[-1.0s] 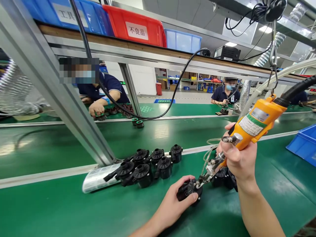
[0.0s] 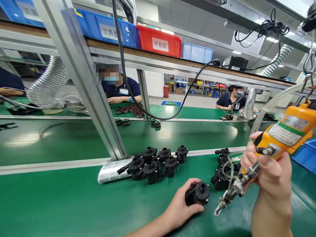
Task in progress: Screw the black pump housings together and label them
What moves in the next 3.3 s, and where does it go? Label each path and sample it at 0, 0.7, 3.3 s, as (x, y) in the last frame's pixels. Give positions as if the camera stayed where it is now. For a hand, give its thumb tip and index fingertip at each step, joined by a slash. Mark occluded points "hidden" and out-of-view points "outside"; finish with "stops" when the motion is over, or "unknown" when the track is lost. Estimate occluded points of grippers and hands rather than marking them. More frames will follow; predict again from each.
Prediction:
orange electric screwdriver: (237, 137) (246, 140) (261, 137)
black pump housing: (198, 195) (195, 196) (227, 183)
black pump housing: (182, 155) (182, 155) (185, 194)
left hand: (204, 211)/(202, 186) (206, 211)/(203, 188) (195, 198)/(192, 185)

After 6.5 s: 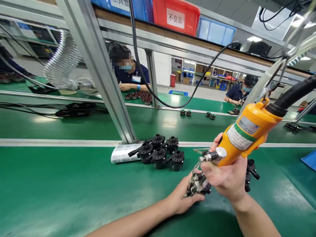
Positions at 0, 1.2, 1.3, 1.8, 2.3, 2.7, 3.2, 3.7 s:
orange electric screwdriver: hidden outside outside (301, 141) (301, 143) (281, 130) (282, 128) (266, 126)
black pump housing: (177, 161) (176, 158) (176, 159) (185, 168) (197, 186) (200, 184) (202, 178) (201, 179)

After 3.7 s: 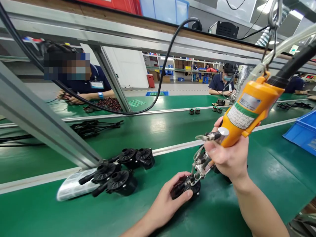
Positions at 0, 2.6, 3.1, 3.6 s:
orange electric screwdriver: (239, 118) (294, 125) (277, 125) (261, 125)
black pump housing: (187, 188) (190, 161) stops
black pump housing: (145, 158) hidden (157, 177) (186, 198)
left hand: (191, 191)/(191, 176) (149, 168)/(158, 147) (160, 187)/(167, 173) (187, 221)/(191, 183)
right hand: (198, 139)/(215, 126) (287, 131)/(270, 116) unknown

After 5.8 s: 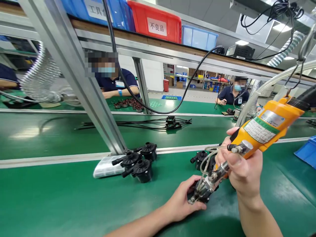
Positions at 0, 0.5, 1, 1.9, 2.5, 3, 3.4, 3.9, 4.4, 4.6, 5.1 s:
orange electric screwdriver: (254, 134) (227, 143) (238, 143) (287, 138) (273, 134) (252, 133) (237, 132) (250, 132) (265, 135) (252, 137) (254, 139)
black pump housing: (198, 193) (196, 194) (199, 195) (194, 164) stops
black pump housing: (149, 152) (149, 152) (149, 152) (151, 158) (192, 188) (192, 188) (192, 187) (193, 191) (196, 193) stops
left hand: (208, 212)/(206, 183) (206, 207)/(206, 190) (205, 212)/(206, 185) (156, 154)/(158, 147) (199, 193)/(198, 180) (200, 194)/(200, 181) (202, 194)/(200, 182) (201, 206)/(198, 180) (205, 211)/(202, 184) stops
right hand: (220, 151)/(230, 134) (190, 170)/(207, 149) (202, 168)/(220, 144) (288, 140)/(276, 129) (237, 144)/(245, 132) unknown

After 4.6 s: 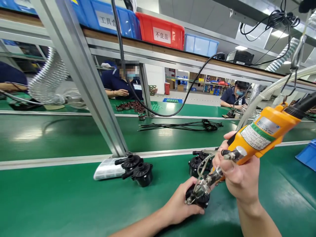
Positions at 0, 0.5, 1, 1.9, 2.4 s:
black pump housing: (197, 196) (196, 196) (197, 199) (190, 169) (190, 169)
black pump housing: (143, 174) (143, 174) (143, 174) (142, 178) (192, 196)
left hand: (205, 215)/(203, 191) (206, 214)/(202, 190) (205, 213)/(206, 195) (147, 175)/(162, 158) (190, 211)/(198, 184)
right hand: (215, 160)/(228, 138) (212, 167)/(229, 140) unknown

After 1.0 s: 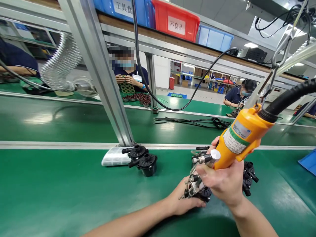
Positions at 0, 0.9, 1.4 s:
black pump housing: (200, 192) (193, 163) (193, 163)
black pump housing: (148, 165) (147, 167) (195, 188)
left hand: (207, 206)/(208, 189) (152, 165)/(166, 150) (191, 202)/(200, 178)

